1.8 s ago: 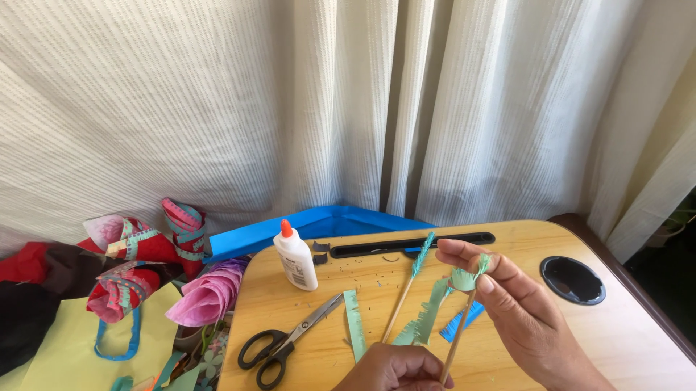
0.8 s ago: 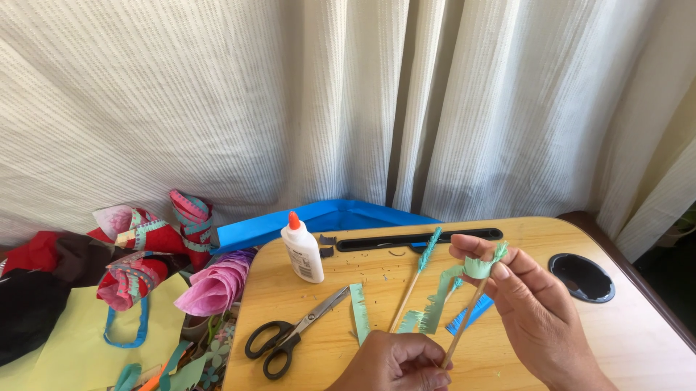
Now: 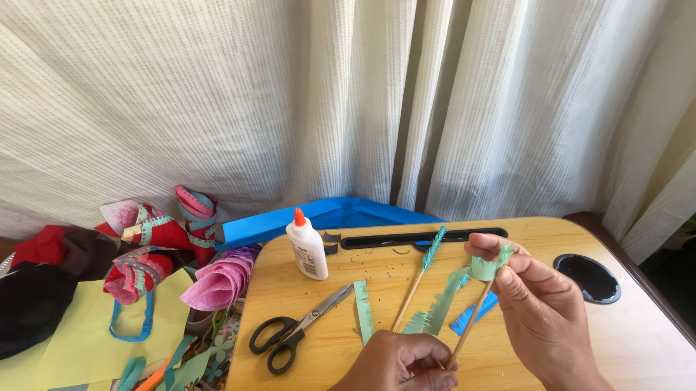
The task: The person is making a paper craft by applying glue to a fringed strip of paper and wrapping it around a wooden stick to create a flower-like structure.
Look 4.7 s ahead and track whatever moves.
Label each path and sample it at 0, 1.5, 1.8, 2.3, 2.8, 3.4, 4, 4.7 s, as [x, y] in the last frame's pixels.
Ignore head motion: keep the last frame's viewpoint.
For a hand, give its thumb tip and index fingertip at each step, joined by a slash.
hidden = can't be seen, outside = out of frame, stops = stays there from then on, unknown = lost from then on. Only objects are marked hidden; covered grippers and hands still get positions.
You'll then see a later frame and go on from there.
wooden stick: [474, 312] [479, 306] [482, 311] [483, 307] [484, 303] [482, 302] [478, 301] [465, 330]
light green fringed paper strip: [452, 287] [457, 284] [466, 290] [466, 289] [475, 284] [475, 282] [474, 284] [447, 326]
left hand: [457, 381]/[447, 377] [453, 367]/[453, 367] [454, 367]/[452, 364] [453, 362]/[439, 360] [459, 375]/[442, 358] [448, 363]/[445, 359] [445, 359]/[438, 353] [434, 336]/[429, 332]
right hand: [503, 274]/[498, 275] [510, 270]/[499, 269] [510, 273]/[495, 268] [511, 281]/[499, 282] [515, 271]/[514, 271] [512, 266]/[504, 271] [509, 270]/[504, 262] [468, 287]/[455, 297]

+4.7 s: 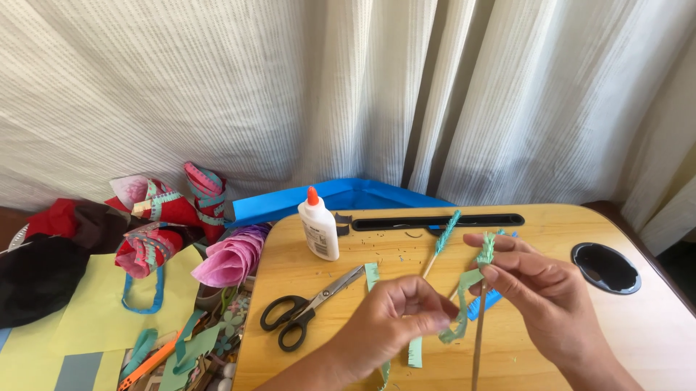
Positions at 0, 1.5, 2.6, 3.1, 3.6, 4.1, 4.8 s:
wooden stick: [481, 315] [472, 321] [466, 316] [485, 301] [484, 299] [490, 291] [489, 283]
light green fringed paper strip: [462, 310] [442, 297] [416, 279] [427, 238] [433, 234] [443, 231] [452, 218]
left hand: [449, 319]/[444, 315] [453, 322]/[440, 268] [417, 279]/[414, 259] [467, 359]/[473, 364] [463, 349]/[463, 353] [460, 348]/[453, 348] [450, 340]/[442, 335]
right hand: [486, 271]/[471, 281] [469, 276]/[457, 296] [478, 268]/[470, 275] [506, 242]/[492, 246] [509, 246]/[505, 249] [515, 250]/[507, 258] [517, 247]/[518, 247]

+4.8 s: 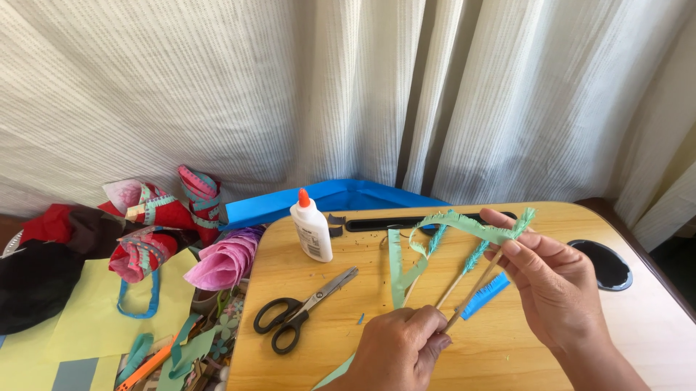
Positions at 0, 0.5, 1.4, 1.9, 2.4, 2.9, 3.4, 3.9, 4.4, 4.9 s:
wooden stick: [482, 282] [482, 298] [490, 298] [489, 293] [483, 291] [483, 304] [484, 300] [492, 291] [483, 297] [480, 293]
light green fringed paper strip: [444, 218] [446, 227] [452, 255] [448, 251] [446, 258] [435, 292] [438, 281] [446, 322] [460, 358] [441, 278]
left hand: [444, 340]/[435, 335] [456, 347]/[463, 352] [455, 347]/[462, 351] [455, 347]/[453, 346] [449, 340]/[441, 338] [449, 337]/[441, 339] [447, 334]/[439, 334] [438, 331]/[442, 318] [438, 330]/[435, 329] [438, 328]/[434, 326]
right hand: [508, 247]/[509, 246] [515, 243]/[510, 248] [515, 265]/[507, 245] [512, 266]/[506, 251] [508, 274]/[515, 257] [511, 293]/[496, 274] [512, 289]/[504, 258] [511, 286]/[501, 277] [514, 287]/[508, 272] [509, 279]/[506, 268]

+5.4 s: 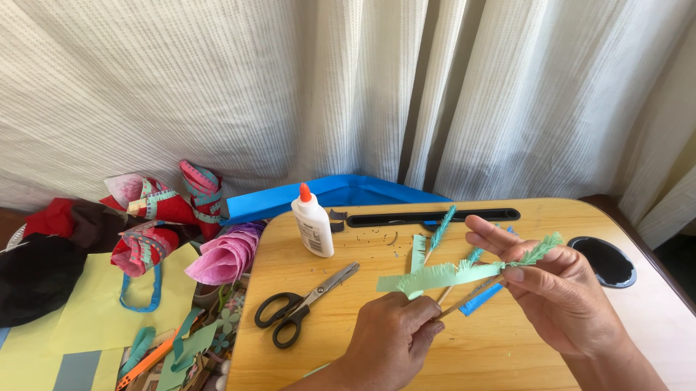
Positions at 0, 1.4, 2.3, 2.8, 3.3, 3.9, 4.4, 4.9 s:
wooden stick: [483, 289] [479, 286] [484, 285] [482, 287] [480, 287] [479, 285] [472, 289] [469, 293]
light green fringed paper strip: [440, 277] [444, 264] [446, 268] [434, 282] [436, 274] [437, 269] [434, 263] [435, 269]
left hand: [439, 325]/[431, 324] [439, 323]/[429, 325] [446, 331]/[440, 316] [443, 327]/[438, 322] [442, 326]/[431, 326] [439, 332]/[428, 331] [451, 346]/[432, 344] [456, 347]/[434, 348]
right hand: [509, 274]/[508, 268] [507, 271]/[503, 245] [517, 270]/[536, 210] [508, 285]/[538, 210] [506, 280]/[533, 212] [503, 275]/[535, 205] [495, 272]/[527, 209] [500, 268]/[537, 219]

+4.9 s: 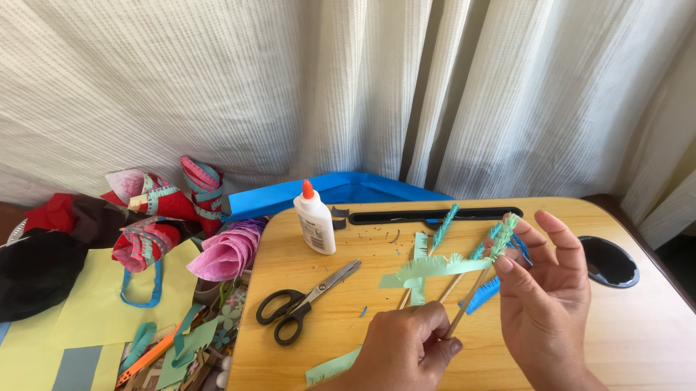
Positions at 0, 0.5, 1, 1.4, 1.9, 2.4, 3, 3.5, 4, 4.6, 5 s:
wooden stick: [472, 291] [472, 288] [487, 291] [488, 292] [497, 295] [504, 292] [504, 288] [504, 287] [505, 286] [507, 293] [513, 298]
light green fringed paper strip: [437, 267] [438, 257] [462, 236] [459, 251] [461, 269] [464, 279] [470, 248] [467, 255] [468, 261] [466, 282] [467, 294]
left hand: [457, 345]/[436, 346] [446, 341]/[428, 339] [460, 335]/[466, 352] [462, 338]/[462, 359] [464, 343]/[467, 367] [462, 343]/[462, 348] [461, 340]/[460, 344] [464, 343]/[458, 338] [460, 342]/[463, 343] [462, 342]/[459, 340] [462, 340]/[457, 339]
right hand: [503, 267]/[541, 218] [493, 272]/[537, 215] [523, 253]/[532, 196] [526, 256]/[535, 195] [531, 266]/[552, 190] [539, 273]/[582, 184] [531, 272]/[613, 192] [527, 274]/[599, 187] [532, 272]/[576, 181] [532, 280]/[556, 187] [537, 290]/[564, 187]

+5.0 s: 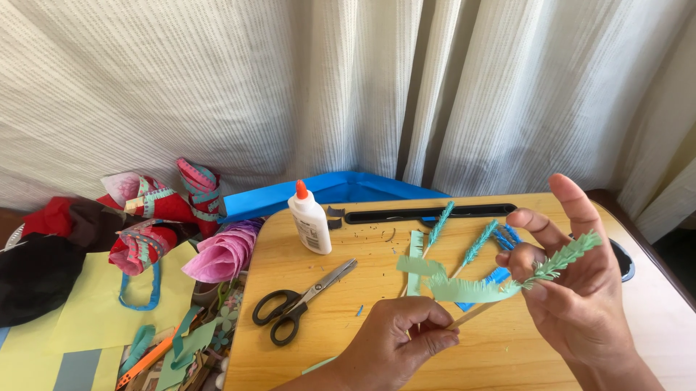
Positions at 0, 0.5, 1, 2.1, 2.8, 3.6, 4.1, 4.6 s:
wooden stick: [508, 293] [507, 296] [503, 298] [494, 289] [491, 297] [484, 287] stops
light green fringed paper strip: [462, 290] [456, 291] [447, 301] [447, 288] [459, 279] [440, 277] [451, 267] [454, 261]
left hand: [458, 337]/[453, 336] [460, 337]/[449, 336] [463, 344]/[444, 341] [460, 342]/[467, 339] [466, 351]/[474, 343] [462, 341]/[455, 334] [463, 345]/[465, 346] [456, 338]/[472, 326]
right hand: [530, 285]/[557, 182] [529, 291]/[572, 183] [517, 295]/[568, 186] [517, 280]/[529, 188] [512, 288]/[519, 192] [498, 280]/[517, 198] [493, 286]/[505, 206] [497, 276]/[501, 217]

